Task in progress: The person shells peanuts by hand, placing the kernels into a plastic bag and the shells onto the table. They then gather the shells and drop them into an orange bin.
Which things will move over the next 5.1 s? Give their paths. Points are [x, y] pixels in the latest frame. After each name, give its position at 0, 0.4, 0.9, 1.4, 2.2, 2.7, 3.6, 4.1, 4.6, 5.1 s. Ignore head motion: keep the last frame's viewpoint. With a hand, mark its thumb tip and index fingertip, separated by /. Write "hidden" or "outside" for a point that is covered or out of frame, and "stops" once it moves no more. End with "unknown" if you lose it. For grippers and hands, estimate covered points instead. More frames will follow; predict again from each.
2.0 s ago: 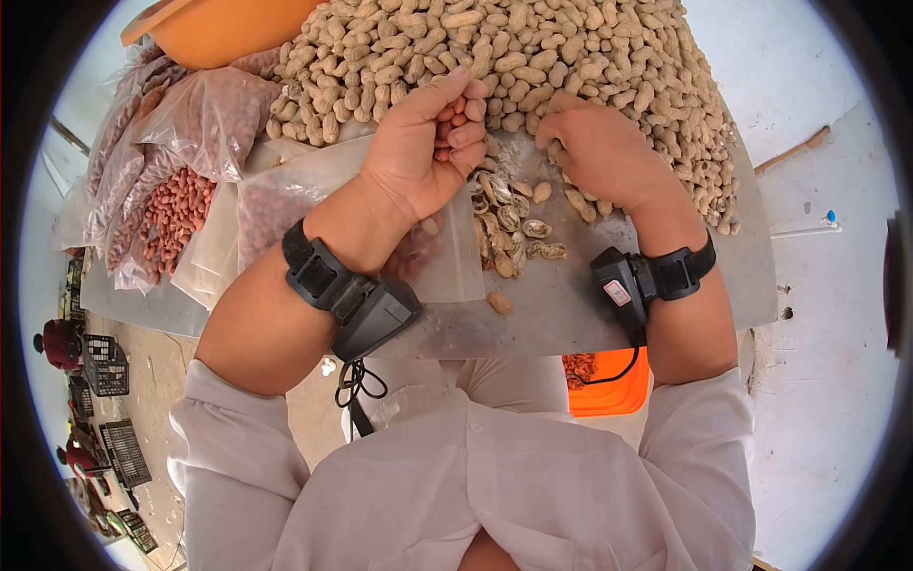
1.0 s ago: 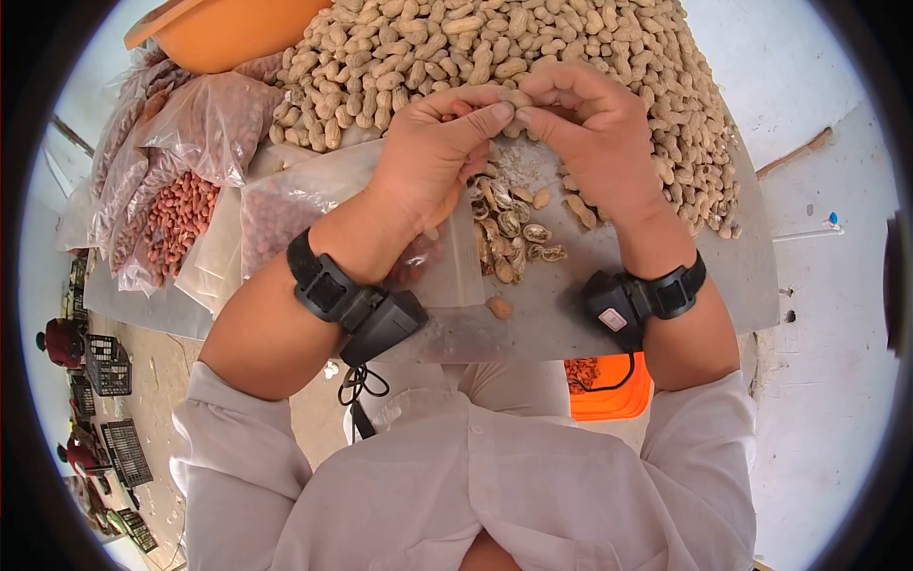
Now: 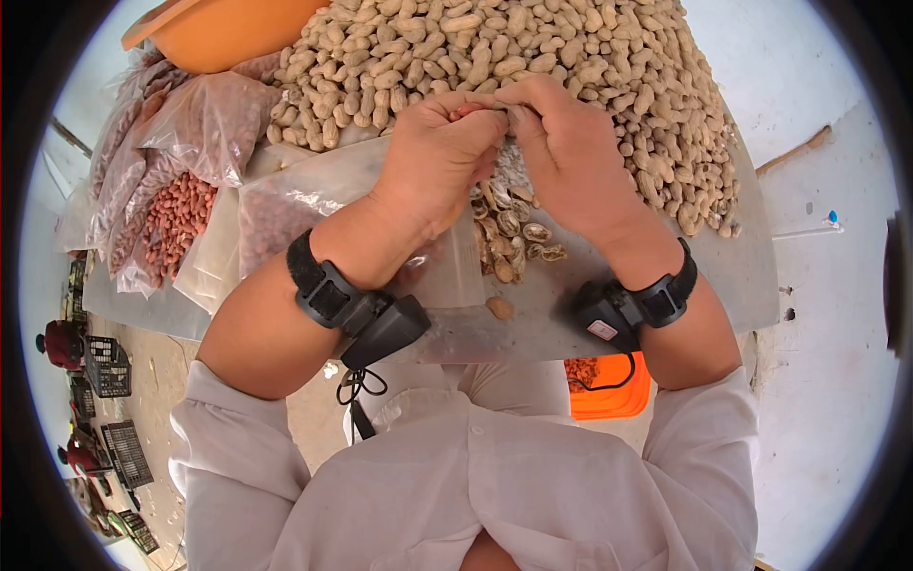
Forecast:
handful of red peanut kernels: hidden hidden hidden [482, 154] [455, 136] [454, 132] hidden hidden [459, 116] [454, 114]
peanut pod: [508, 113] [518, 112] [534, 109] [505, 109] hidden hidden hidden hidden hidden hidden
left hand: [505, 120]/[510, 112] [510, 124]/[514, 118] [497, 97]/[503, 109] [488, 105]/[504, 133] [435, 83]/[484, 95] [442, 78]/[489, 91] [489, 96]/[502, 92] [502, 102]/[512, 100] [503, 107]/[507, 117] [493, 95]/[504, 107]
right hand: [519, 115]/[513, 105] [535, 98]/[522, 95] [553, 85]/[542, 83] [519, 104]/[513, 93] [536, 126]/[531, 118] [526, 146]/[520, 126] [534, 102]/[528, 93] [517, 114]/[509, 93] [506, 123]/[487, 97] [509, 115]/[492, 91]

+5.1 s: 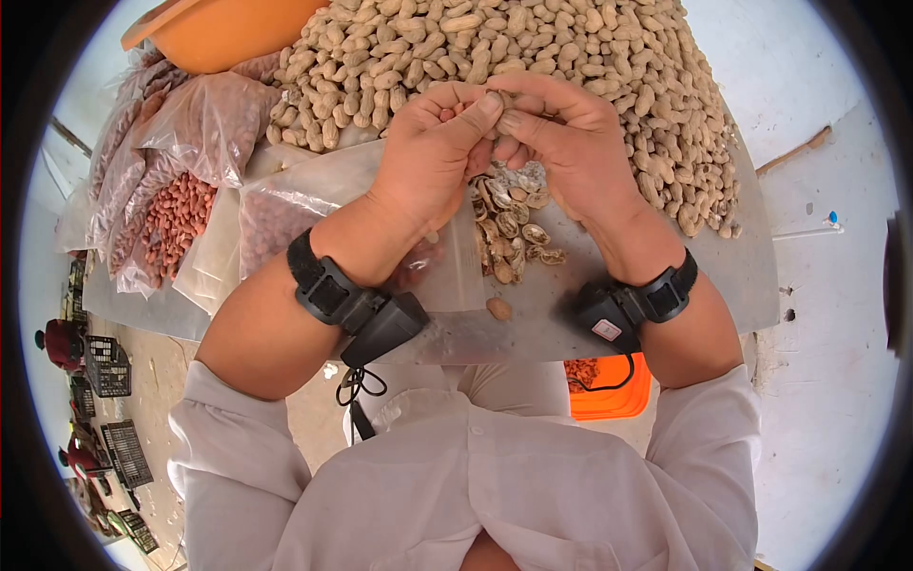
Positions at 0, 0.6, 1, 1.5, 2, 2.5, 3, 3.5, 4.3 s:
handful of red peanut kernels: [454, 114] [464, 148] [463, 147] [464, 145] [465, 143] [477, 156] [455, 141] [482, 157] [528, 187]
left hand: [493, 96]/[504, 108] [476, 93]/[497, 100] [477, 109]/[490, 107] [473, 102]/[488, 119] [470, 95]/[476, 120] [494, 110]/[498, 128] [466, 88]/[491, 89] [448, 33]/[476, 35] [585, 122]/[613, 72]
right hand: [509, 116]/[492, 91] [526, 97]/[513, 67] [522, 111]/[508, 80] [521, 114]/[502, 84] [516, 120]/[499, 91] [510, 130]/[499, 99] [523, 158]/[511, 144] [556, 76]/[497, 77] [560, 134]/[529, 111]

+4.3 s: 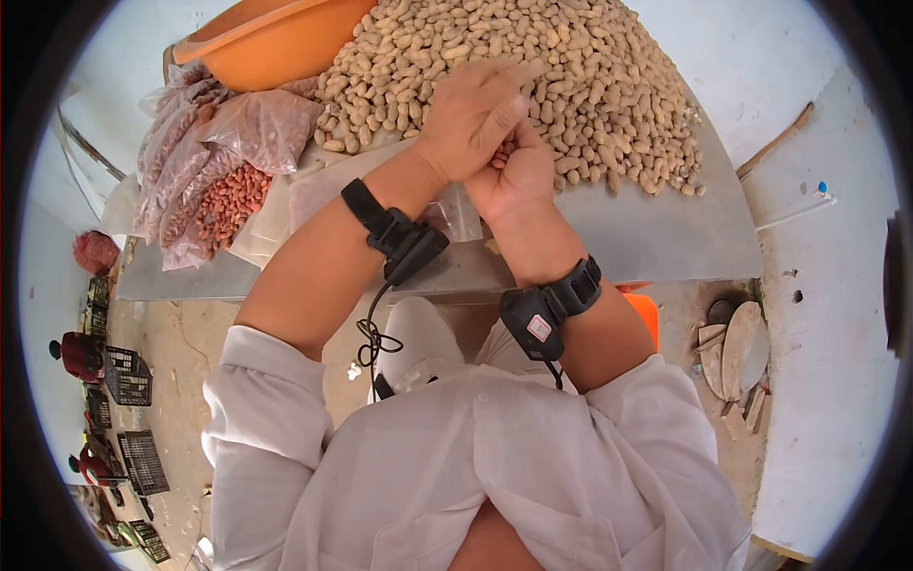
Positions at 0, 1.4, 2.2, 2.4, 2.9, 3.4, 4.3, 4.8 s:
clear zip bag with kernels: [328, 193] [404, 203] [400, 195] [403, 183] stops
handful of red peanut kernels: [504, 153] [460, 159] hidden hidden hidden hidden hidden hidden
bunch of empty peanut shells: [495, 200] [495, 200] [495, 200] [495, 200] [495, 200] [495, 200] [475, 196] [549, 142]
left hand: [517, 97]/[537, 70] [443, 115]/[430, 128] [392, 101]/[385, 132] [372, 102]/[375, 133] [330, 103]/[344, 127] stops
right hand: [522, 117]/[498, 103] [473, 113]/[439, 124] [450, 93]/[422, 104] [465, 123]/[458, 115] [480, 234]/[473, 155] [471, 240]/[462, 171] [467, 213]/[464, 200] [521, 148]/[520, 142]

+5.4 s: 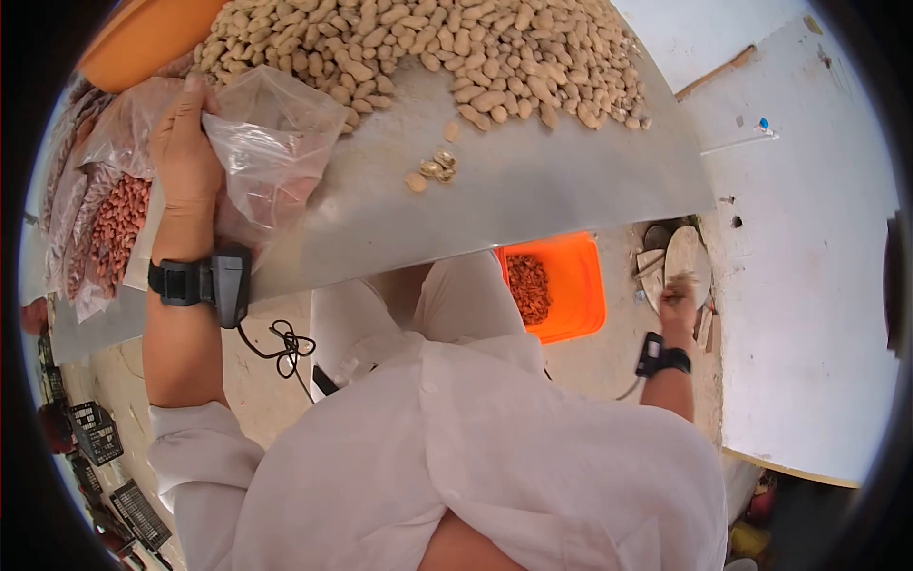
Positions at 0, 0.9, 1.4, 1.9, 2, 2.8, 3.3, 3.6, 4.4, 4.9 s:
few peanut shell scraps: [435, 168] [435, 168] [429, 161] [464, 179] [471, 183] [525, 214] [576, 224] [606, 268] hidden hidden
left hand: [193, 81]/[212, 108] [197, 81]/[215, 103] [195, 80]/[211, 112] [197, 82]/[211, 113] [197, 82]/[211, 112] [200, 79]/[214, 113] [202, 80]/[215, 113] [202, 80]/[216, 114] [276, 73]/[266, 111] outside
right hand: [686, 277]/[683, 278] [669, 198]/[665, 192] [418, 180]/[435, 145] [456, 199]/[470, 192] [465, 209]/[483, 198] [531, 226]/[537, 211] [577, 237]/[584, 224] [606, 271]/[616, 265] [622, 238]/[613, 238] [377, 66]/[367, 50]

